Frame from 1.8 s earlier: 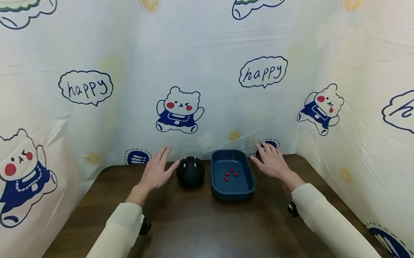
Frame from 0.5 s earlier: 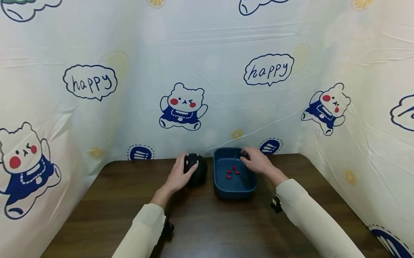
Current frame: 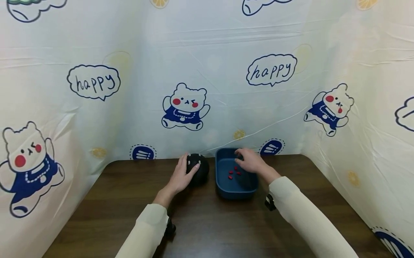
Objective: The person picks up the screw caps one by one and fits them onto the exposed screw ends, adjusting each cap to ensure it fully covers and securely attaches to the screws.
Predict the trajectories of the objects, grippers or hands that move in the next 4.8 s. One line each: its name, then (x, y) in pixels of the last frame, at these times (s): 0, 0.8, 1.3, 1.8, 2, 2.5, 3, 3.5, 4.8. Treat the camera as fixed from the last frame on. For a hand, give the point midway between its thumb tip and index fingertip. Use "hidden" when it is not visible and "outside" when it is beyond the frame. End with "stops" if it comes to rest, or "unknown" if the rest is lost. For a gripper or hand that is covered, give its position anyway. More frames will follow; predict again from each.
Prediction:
small red screw cap: (231, 173) (231, 173) hidden hidden hidden hidden hidden (227, 169) (213, 153)
right hand: (228, 158) (224, 168) (221, 172) (222, 172) (222, 172) (223, 173) (222, 170) (221, 166) (207, 152)

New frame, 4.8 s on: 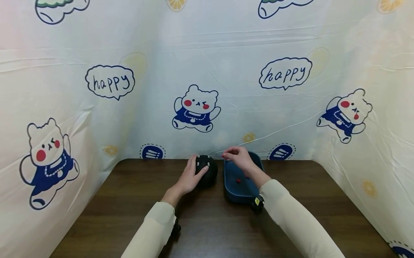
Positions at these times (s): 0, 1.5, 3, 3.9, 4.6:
small red screw cap: (223, 155) (205, 151) (199, 155) hidden hidden
right hand: (217, 154) (198, 150) (193, 153) stops

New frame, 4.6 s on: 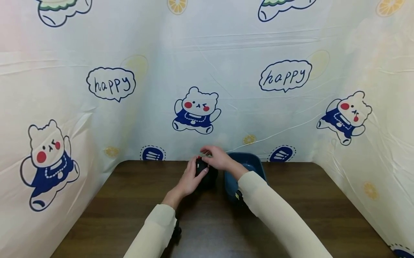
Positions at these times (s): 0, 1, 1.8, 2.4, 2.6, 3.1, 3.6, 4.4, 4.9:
right hand: (194, 155) (214, 156) (232, 164) (239, 173) (241, 175) (239, 175) (236, 178) (237, 177) (235, 172)

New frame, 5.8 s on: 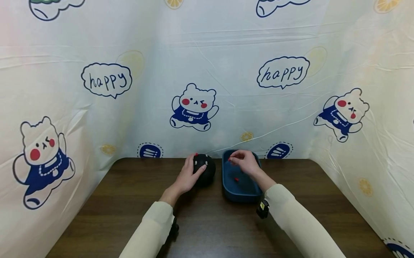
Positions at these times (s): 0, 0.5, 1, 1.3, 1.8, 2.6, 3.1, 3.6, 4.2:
small red screw cap: (230, 161) (224, 155) (219, 153) (217, 152) (214, 152) (211, 154) (209, 153) stops
right hand: (224, 158) (218, 153) (214, 151) (211, 152) (208, 151) (204, 152) (202, 153) stops

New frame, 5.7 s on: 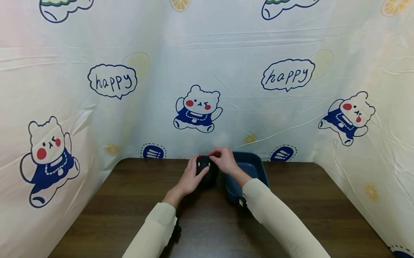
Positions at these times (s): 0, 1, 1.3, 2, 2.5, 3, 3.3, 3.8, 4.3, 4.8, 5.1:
right hand: (203, 156) (204, 156) (209, 158) (221, 164) (226, 167) (229, 172) (230, 175) (231, 179) stops

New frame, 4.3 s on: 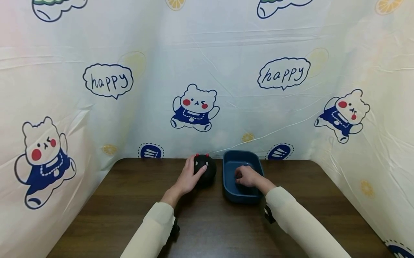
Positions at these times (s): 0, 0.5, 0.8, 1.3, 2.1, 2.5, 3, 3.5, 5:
small red screw cap: (237, 181) (237, 181) (237, 181) (236, 181) (235, 179) (234, 176) (233, 172) (231, 168) (216, 157)
right hand: (229, 179) (229, 179) (229, 180) (230, 181) (229, 176) (229, 174) (227, 171) (225, 167) (209, 157)

